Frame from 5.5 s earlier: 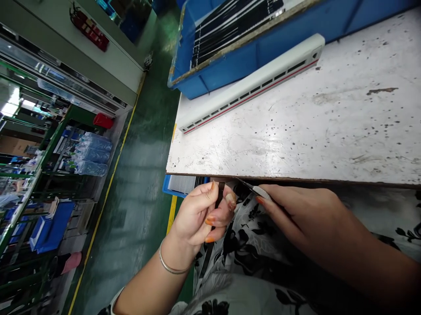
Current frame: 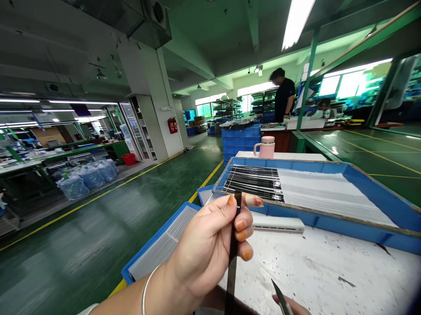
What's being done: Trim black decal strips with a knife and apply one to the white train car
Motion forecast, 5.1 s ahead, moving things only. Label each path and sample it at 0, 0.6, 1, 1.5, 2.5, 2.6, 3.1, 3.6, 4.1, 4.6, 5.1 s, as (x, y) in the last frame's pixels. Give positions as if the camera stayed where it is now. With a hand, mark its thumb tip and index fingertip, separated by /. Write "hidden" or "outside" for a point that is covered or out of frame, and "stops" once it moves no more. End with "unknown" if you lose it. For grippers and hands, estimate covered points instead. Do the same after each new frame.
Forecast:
black decal strip: (232, 267) (231, 266) (232, 267) (234, 280) outside outside outside outside outside outside outside
left hand: (238, 197)/(258, 204) (239, 198)/(257, 205) (240, 200)/(257, 207) (262, 243)/(276, 262) outside outside outside outside outside outside outside

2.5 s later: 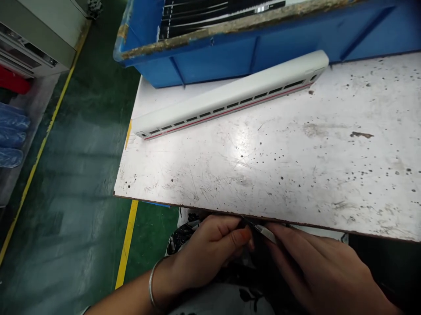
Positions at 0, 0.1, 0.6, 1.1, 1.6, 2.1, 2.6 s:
left hand: (254, 227)/(249, 250) (250, 223)/(249, 248) (244, 218)/(245, 252) (245, 216)/(236, 249) (246, 218)/(243, 252) (246, 216)/(254, 249) (247, 217)/(253, 251)
right hand: (276, 237)/(263, 226) (275, 235)/(262, 225) (276, 240)/(266, 228) (280, 239)/(271, 227) (280, 239)/(268, 225) (281, 246)/(267, 224) (285, 248)/(268, 228)

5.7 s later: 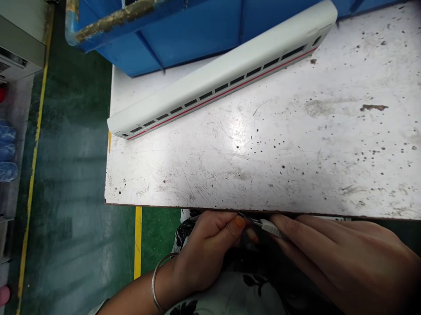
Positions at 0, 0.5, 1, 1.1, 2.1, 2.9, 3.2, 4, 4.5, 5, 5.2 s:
black decal strip: (241, 215) (241, 215) (241, 214) (240, 213) (240, 214) (218, 263) (212, 268) (203, 305) (230, 216) stops
craft knife: (270, 227) (267, 225) (266, 225) (266, 225) (268, 225) (274, 225) (281, 226) (265, 226) (256, 224) stops
left hand: (249, 215)/(261, 248) (249, 214)/(259, 246) (249, 212)/(258, 245) (249, 213)/(259, 245) (249, 213)/(259, 245) (239, 217)/(263, 237) (239, 222)/(257, 230) (237, 218)/(240, 239) (234, 213)/(237, 238) (236, 213)/(236, 239) (236, 213)/(234, 240)
right hand: (287, 238)/(267, 223) (292, 242)/(269, 219) (291, 244)/(267, 226) (291, 245)/(268, 225) (291, 242)/(268, 239) (280, 234)/(269, 226) (288, 238)/(272, 222) (287, 247)/(265, 235) (291, 245)/(260, 232) (283, 251)/(259, 233) (284, 250)/(257, 234)

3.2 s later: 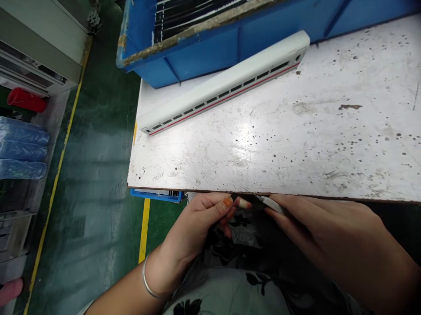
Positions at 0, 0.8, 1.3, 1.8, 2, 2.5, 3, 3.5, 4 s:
black decal strip: (212, 234) (204, 259) (229, 198) stops
craft knife: (272, 204) (260, 206) (252, 207) stops
left hand: (235, 198)/(251, 208) (235, 198)/(237, 215) (232, 195)/(235, 218) (234, 194)/(234, 218) (234, 194)/(233, 219) (234, 194)/(233, 217) (233, 194)/(234, 218) (234, 195)/(237, 215) (233, 195)/(237, 216)
right hand: (276, 211)/(265, 203) (278, 223)/(260, 214) (283, 225)/(255, 213) (276, 230)/(255, 214) (278, 230)/(253, 216) (277, 228)/(258, 211) (279, 231)/(257, 218) (282, 231)/(258, 218) (279, 226)/(259, 209)

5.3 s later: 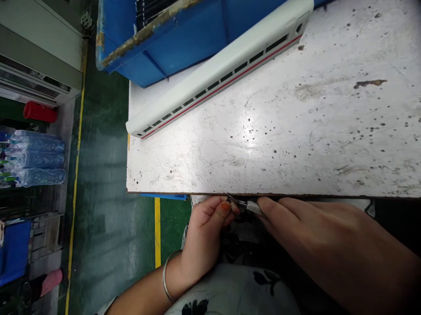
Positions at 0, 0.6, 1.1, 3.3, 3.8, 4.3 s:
black decal strip: (228, 199) (229, 199) (204, 249) hidden hidden hidden
craft knife: (253, 207) (252, 207) (257, 204) hidden hidden (281, 193)
left hand: (232, 198)/(239, 216) (232, 198)/(237, 216) (224, 203)/(237, 226) unknown
right hand: (293, 228)/(263, 219) (289, 230)/(258, 212) (281, 223)/(268, 229) unknown

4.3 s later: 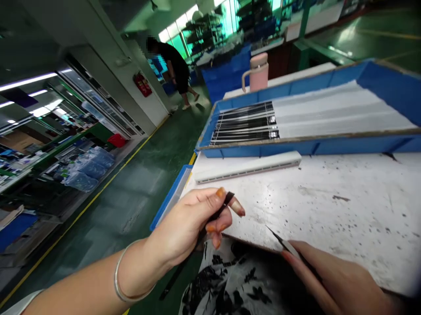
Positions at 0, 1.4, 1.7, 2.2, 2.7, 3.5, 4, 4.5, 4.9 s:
black decal strip: (201, 238) (248, 250) (249, 250) (249, 250) (248, 249) (249, 249) (249, 249) (236, 276) (230, 271)
craft knife: (290, 249) (269, 266) (269, 266) (270, 266) (269, 265) (269, 265) (269, 266) (269, 263) (278, 259)
left hand: (231, 191)/(245, 216) (249, 246)/(249, 269) (249, 247)/(249, 269) (249, 247)/(249, 269) (249, 246)/(251, 268) (250, 247)/(253, 266) (251, 247)/(252, 268) (248, 243)/(253, 265) (245, 242)/(255, 264)
right hand: (290, 261)/(287, 263) (297, 286)/(273, 275) (300, 292)/(273, 275) (301, 290)/(272, 274) (303, 293)/(274, 274) (304, 292)/(275, 273) (300, 292)/(271, 274) (294, 285)/(278, 284) (278, 263)/(278, 277)

